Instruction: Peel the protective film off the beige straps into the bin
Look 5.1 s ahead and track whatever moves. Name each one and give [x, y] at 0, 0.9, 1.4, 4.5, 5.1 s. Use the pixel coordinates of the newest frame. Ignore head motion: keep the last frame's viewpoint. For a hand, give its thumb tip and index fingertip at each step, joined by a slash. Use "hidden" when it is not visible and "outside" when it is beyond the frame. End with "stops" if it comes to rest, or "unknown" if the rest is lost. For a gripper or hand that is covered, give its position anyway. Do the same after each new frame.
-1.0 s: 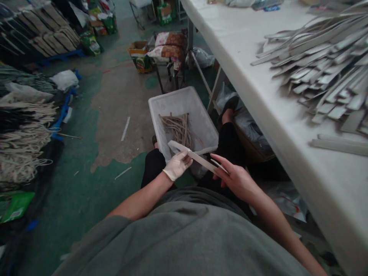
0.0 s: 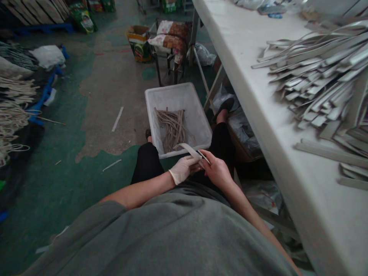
beige strap: [193, 152] [198, 156] [180, 173] hidden hidden
clear plastic film strip: [181, 146] [192, 155] [172, 151] hidden hidden
beige strap: hidden hidden hidden [325, 207] [215, 146]
clear plastic film strip: hidden hidden hidden [346, 147] [202, 162]
left hand: [195, 155]/[196, 155] [191, 149]/[200, 154] [166, 122]/[168, 120] [181, 147]/[181, 146] [206, 172]/[207, 175]
right hand: [204, 161]/[200, 154] [209, 157]/[204, 157] [226, 188]/[219, 192] outside/[360, 155] [205, 152]/[206, 155]

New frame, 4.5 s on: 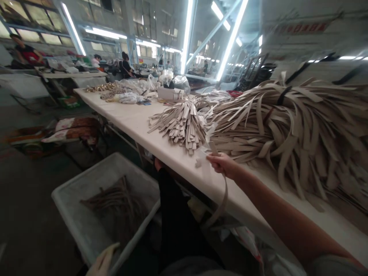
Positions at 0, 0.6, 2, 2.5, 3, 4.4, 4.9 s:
beige strap: [223, 199] [148, 211] [139, 242] [189, 222] [143, 237] [145, 237] [135, 258]
clear plastic film strip: [203, 159] [144, 242] [124, 242] [124, 232] [124, 236] [133, 233] [120, 244]
left hand: [120, 239]/[121, 238] [150, 254]/[159, 252] [132, 233]/[138, 233] [133, 235]/[138, 226] [130, 236]/[133, 222] [138, 229]/[145, 223] unknown
right hand: [206, 156]/[210, 158] [141, 227]/[145, 229] [132, 256]/[136, 274] [143, 244]/[140, 225] [149, 236]/[142, 220] [146, 234]/[130, 241] unknown

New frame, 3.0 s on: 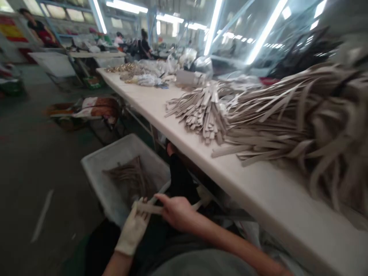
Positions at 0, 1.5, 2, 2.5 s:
beige strap: [154, 209] [157, 210] [148, 224] [137, 240]
clear plastic film strip: [138, 205] [146, 204] [136, 211] [124, 218]
left hand: [143, 207]/[146, 196] [151, 202]/[158, 199] unknown
right hand: [161, 210]/[155, 195] [158, 208]/[144, 210] unknown

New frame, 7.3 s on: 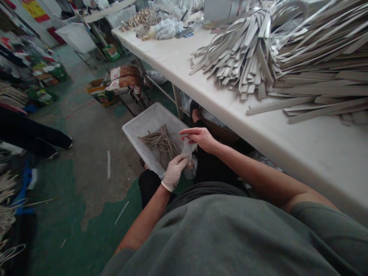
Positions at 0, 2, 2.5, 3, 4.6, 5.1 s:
clear plastic film strip: [187, 153] hidden hidden [160, 158] [154, 169] [155, 166]
beige strap: hidden hidden [251, 86] [225, 116] [164, 155] [165, 157]
right hand: [187, 137]/[180, 134] [244, 68]/[237, 60] [249, 95]/[240, 78] [241, 132]/[234, 115] unknown

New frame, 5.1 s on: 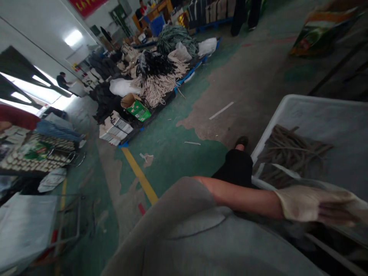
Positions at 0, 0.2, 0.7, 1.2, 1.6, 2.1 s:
clear plastic film strip: [292, 178] [298, 180] [318, 185] [331, 196] [361, 237] [311, 192]
beige strap: [339, 198] [344, 203] [362, 219] outside outside [331, 238]

